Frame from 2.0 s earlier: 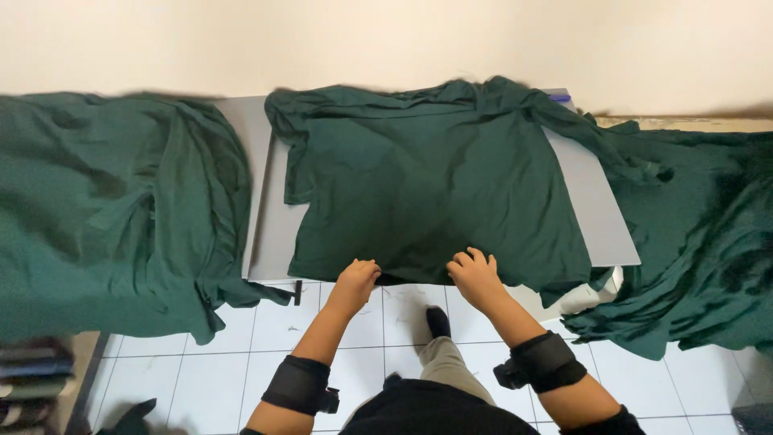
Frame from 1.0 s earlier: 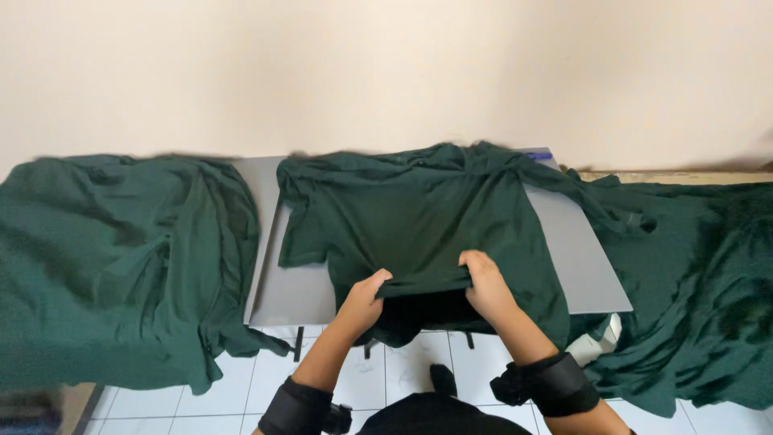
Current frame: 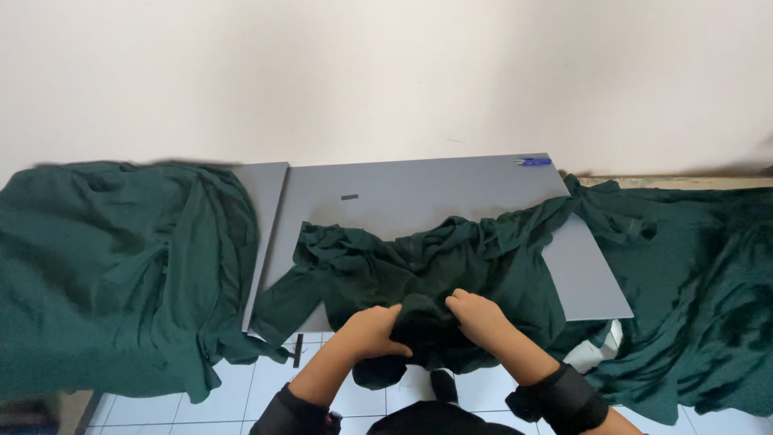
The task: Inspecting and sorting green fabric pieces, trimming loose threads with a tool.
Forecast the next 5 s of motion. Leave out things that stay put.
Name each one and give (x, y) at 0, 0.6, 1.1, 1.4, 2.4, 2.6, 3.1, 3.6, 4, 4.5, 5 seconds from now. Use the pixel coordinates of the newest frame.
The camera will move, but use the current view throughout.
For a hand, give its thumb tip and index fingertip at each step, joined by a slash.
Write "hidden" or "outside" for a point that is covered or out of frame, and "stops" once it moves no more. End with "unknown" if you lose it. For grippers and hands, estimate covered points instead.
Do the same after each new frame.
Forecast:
dark green long-sleeve shirt: (429, 280) (414, 322) (419, 343) (434, 340) (378, 341) (378, 383) (323, 414) (330, 387) (350, 414) (350, 385) (334, 393)
left hand: (400, 338)/(402, 314) (384, 302)/(392, 279) (386, 302)/(396, 267) (406, 352)/(389, 335) (174, 327)/(182, 339) (304, 321)/(313, 320) (323, 327)/(323, 343) (294, 335)/(294, 334) (259, 358)/(268, 339) (289, 328)/(292, 302) (311, 313)/(328, 287)
right hand: (458, 321)/(449, 302) (450, 334)/(436, 325) (459, 354)/(429, 335) (458, 341)/(430, 317) (577, 282)/(576, 258) (436, 338)/(422, 330) (344, 377)/(335, 357) (385, 394)/(383, 371) outside/(452, 413) (409, 413)/(379, 398) (390, 402)/(379, 363)

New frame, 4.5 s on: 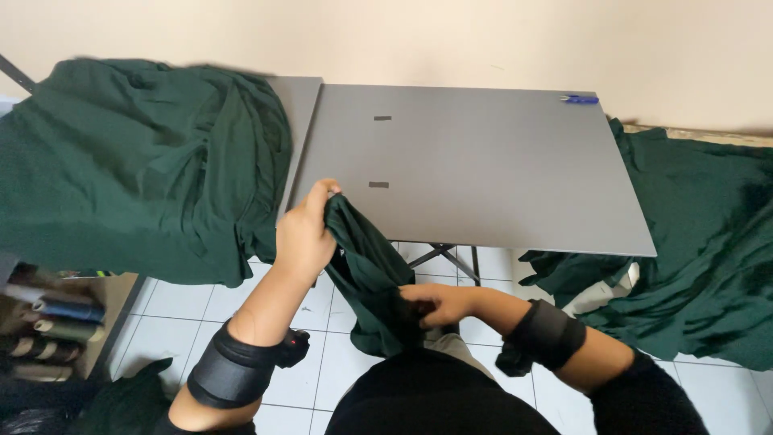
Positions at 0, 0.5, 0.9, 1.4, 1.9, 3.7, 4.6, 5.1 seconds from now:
dark green long-sleeve shirt: (374, 278) (369, 266) (371, 245) (415, 256) (403, 278) (342, 142) (436, 193) (431, 196)
left hand: (327, 213)/(334, 187) (354, 194)/(376, 168) (331, 173)/(347, 144) (352, 222)/(349, 199) (358, 216)/(367, 202) unknown
right hand: (422, 317)/(396, 302) (405, 307)/(398, 273) (404, 277)/(398, 261) (483, 222)/(479, 219) (482, 342)/(461, 332) (470, 208)/(473, 205) (552, 243)/(555, 229) (547, 264)/(545, 256)

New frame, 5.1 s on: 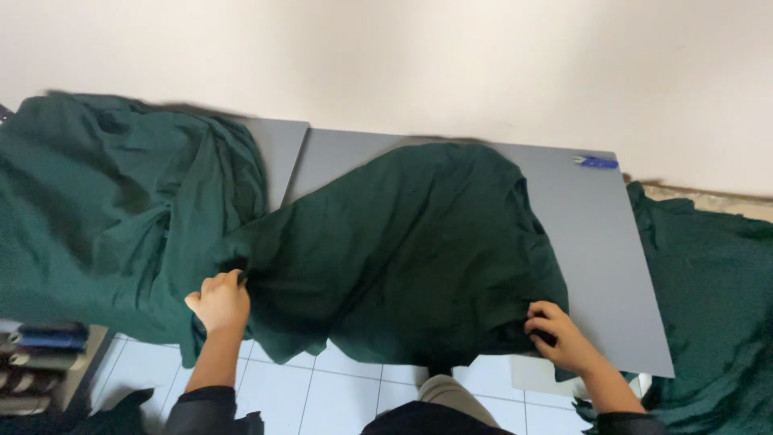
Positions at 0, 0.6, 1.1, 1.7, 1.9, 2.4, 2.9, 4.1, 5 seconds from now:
dark green long-sleeve shirt: (405, 260) (395, 238) (444, 252) (437, 239) (437, 243) (430, 243) (434, 240) (433, 241) (425, 238)
left hand: (245, 280)/(234, 269) (254, 87)/(241, 62) (295, 264)/(278, 257) (274, 241)/(260, 237) (316, 265)/(298, 238) (343, 292)/(343, 284) (316, 279)/(319, 276) (300, 280)/(299, 278) (305, 277)/(307, 277)
right hand: (532, 339)/(530, 330) (531, 330)/(515, 323) (623, 338)/(609, 322) (554, 347)/(555, 328) (553, 338)/(551, 332) (517, 327)/(523, 315) (594, 318)/(591, 314) (602, 357)/(604, 354) (594, 338)/(596, 334)

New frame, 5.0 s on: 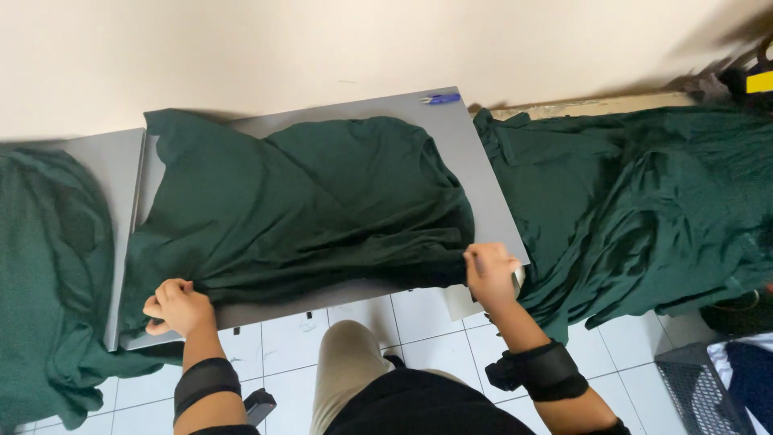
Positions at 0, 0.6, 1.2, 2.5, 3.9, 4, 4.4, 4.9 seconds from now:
dark green long-sleeve shirt: (302, 211) (303, 221) (303, 226) (297, 241) (309, 234) (309, 238) (303, 234) (298, 237)
left hand: (192, 288)/(194, 287) (203, 280)/(196, 285) (184, 287)/(182, 283) (421, 324)/(410, 299) (401, 264)/(397, 262) (372, 250)/(370, 248) (413, 271)/(423, 271) (407, 273)/(412, 279)
right hand: (466, 258)/(467, 254) (473, 264)/(475, 262) (452, 292)/(456, 287) (436, 307)/(441, 296) (448, 282)/(448, 280) (471, 268)/(473, 269) (472, 276)/(470, 279) (481, 292)/(478, 296)

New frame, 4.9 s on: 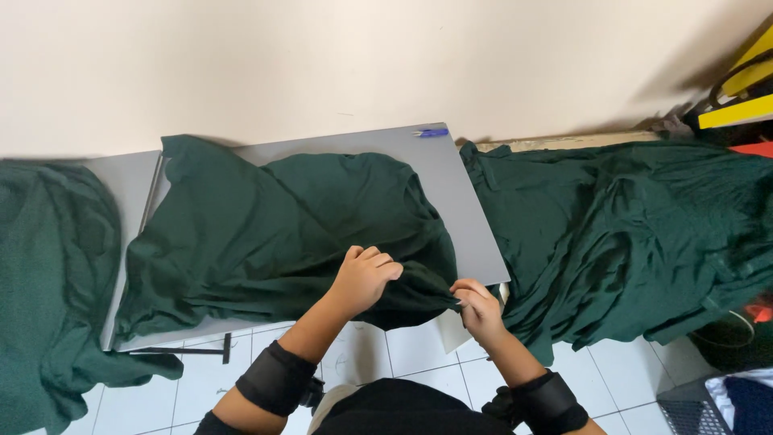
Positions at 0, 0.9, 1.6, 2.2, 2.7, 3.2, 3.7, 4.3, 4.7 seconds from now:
left hand: (389, 275)/(394, 280) (380, 243)/(383, 251) (399, 286)/(396, 285) (346, 253)/(345, 258) (386, 298)/(387, 289) (345, 264)/(344, 268) (362, 271)/(363, 273) (364, 277)/(364, 280) (375, 317)/(387, 294)
right hand: (459, 296)/(456, 300) (465, 290)/(460, 284) (417, 289)/(417, 279) (423, 276)/(427, 276) (411, 289)/(412, 288) (435, 285)/(437, 285) (398, 289)/(398, 279) (430, 261)/(431, 263) (404, 273)/(403, 265)

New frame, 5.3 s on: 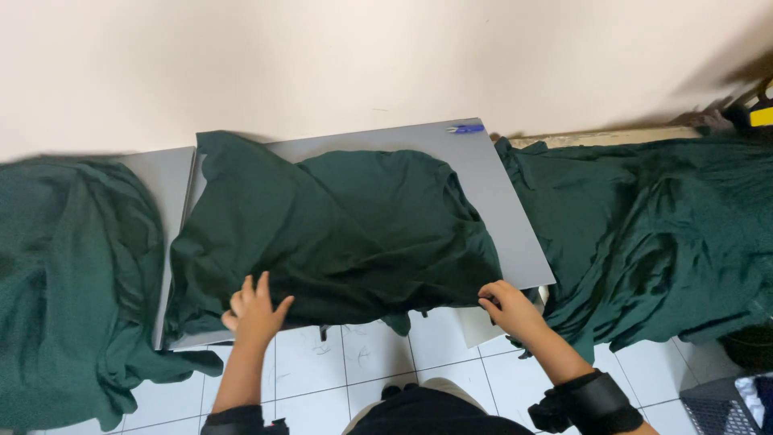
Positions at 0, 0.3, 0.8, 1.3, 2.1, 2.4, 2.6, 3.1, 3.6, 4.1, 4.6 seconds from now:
dark green long-sleeve shirt: (336, 236) (329, 237) (346, 243) (346, 205) (360, 183) (360, 183) (357, 187) (353, 197) (369, 191) (364, 186) (350, 180)
left hand: (292, 303)/(265, 274) (245, 320)/(216, 299) (244, 312)/(227, 296) (217, 248)/(211, 245) (357, 308)/(368, 278) (393, 334)/(422, 324) (387, 312)/(397, 313) (384, 316)/(402, 310) (392, 271)/(397, 267) (402, 280)/(396, 256) (356, 245)/(357, 244)
right hand: (479, 302)/(481, 297) (481, 277)/(481, 273) (434, 215)/(458, 179) (421, 163)/(421, 161) (446, 239)/(446, 236) (459, 302)/(459, 300) (464, 328)/(463, 325) (477, 338)/(475, 334) (473, 292)/(469, 261) (439, 276)/(436, 263) (426, 281)/(432, 283)

